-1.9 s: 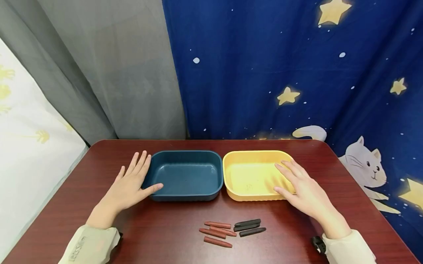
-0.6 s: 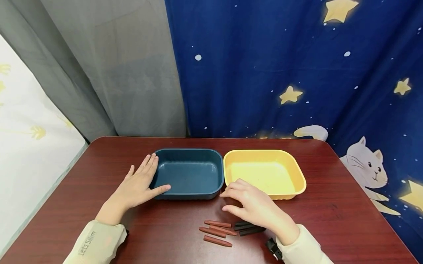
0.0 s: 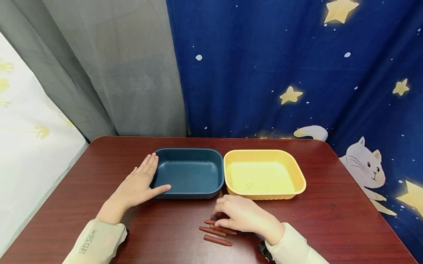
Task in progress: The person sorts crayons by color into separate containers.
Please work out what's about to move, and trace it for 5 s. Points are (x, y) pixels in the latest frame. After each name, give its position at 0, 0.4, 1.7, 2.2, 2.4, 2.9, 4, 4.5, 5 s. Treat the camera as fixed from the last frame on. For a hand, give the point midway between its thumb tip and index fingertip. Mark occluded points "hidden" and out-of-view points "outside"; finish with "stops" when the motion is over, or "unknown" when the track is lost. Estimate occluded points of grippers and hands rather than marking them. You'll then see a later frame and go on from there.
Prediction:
brown crayon: (213, 222) (213, 222) (215, 224) (211, 221) (206, 216) (197, 207) (187, 179) (188, 181) (189, 182)
right hand: (210, 223) (211, 225) (212, 224) (208, 222) (205, 218) (196, 208) (184, 181) stops

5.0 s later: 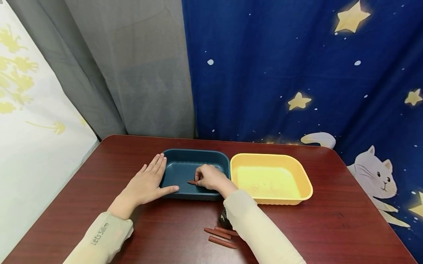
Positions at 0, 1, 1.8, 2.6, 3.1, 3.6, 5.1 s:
brown crayon: (227, 231) (227, 231) (227, 231) (225, 231) (224, 231) (220, 227) (203, 193)
right hand: (192, 184) (197, 188) (212, 216) (218, 231) (218, 231) (214, 228) (197, 194)

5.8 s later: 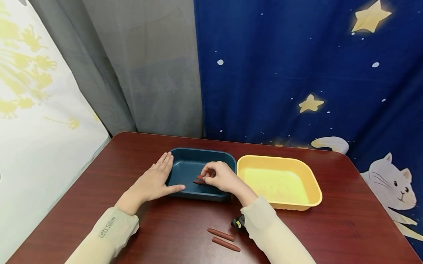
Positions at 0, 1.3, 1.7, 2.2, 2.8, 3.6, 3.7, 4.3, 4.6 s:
right hand: (199, 179) (198, 178) (200, 177) (203, 182) (208, 208) (215, 234) stops

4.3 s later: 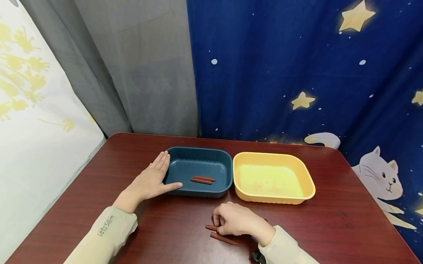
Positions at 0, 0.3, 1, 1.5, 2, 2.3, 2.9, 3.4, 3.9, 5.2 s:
brown crayon: (216, 229) (216, 228) (211, 215) (207, 205) (203, 189) (202, 180) (198, 177) (199, 177) (199, 178) (202, 179)
right hand: (216, 232) (214, 229) (209, 217) (205, 208) (200, 190) (198, 183) (194, 178) (195, 178) (196, 177) (213, 190)

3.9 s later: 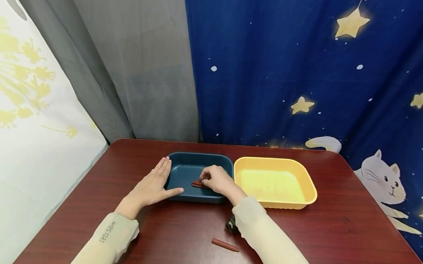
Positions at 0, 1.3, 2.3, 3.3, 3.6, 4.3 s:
brown crayon: (225, 245) (225, 245) (225, 245) (223, 244) (222, 243) (217, 228)
right hand: (197, 182) (214, 194) (211, 239) (216, 246) (216, 244) (210, 229)

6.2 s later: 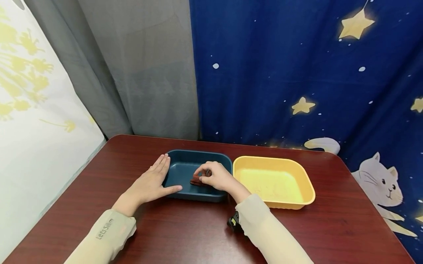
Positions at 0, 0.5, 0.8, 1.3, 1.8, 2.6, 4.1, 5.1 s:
brown crayon: (203, 178) (203, 177) (204, 177) (210, 173) stops
right hand: (193, 178) (193, 176) (195, 177) (195, 176) (206, 176) (241, 181) (298, 180) (293, 184)

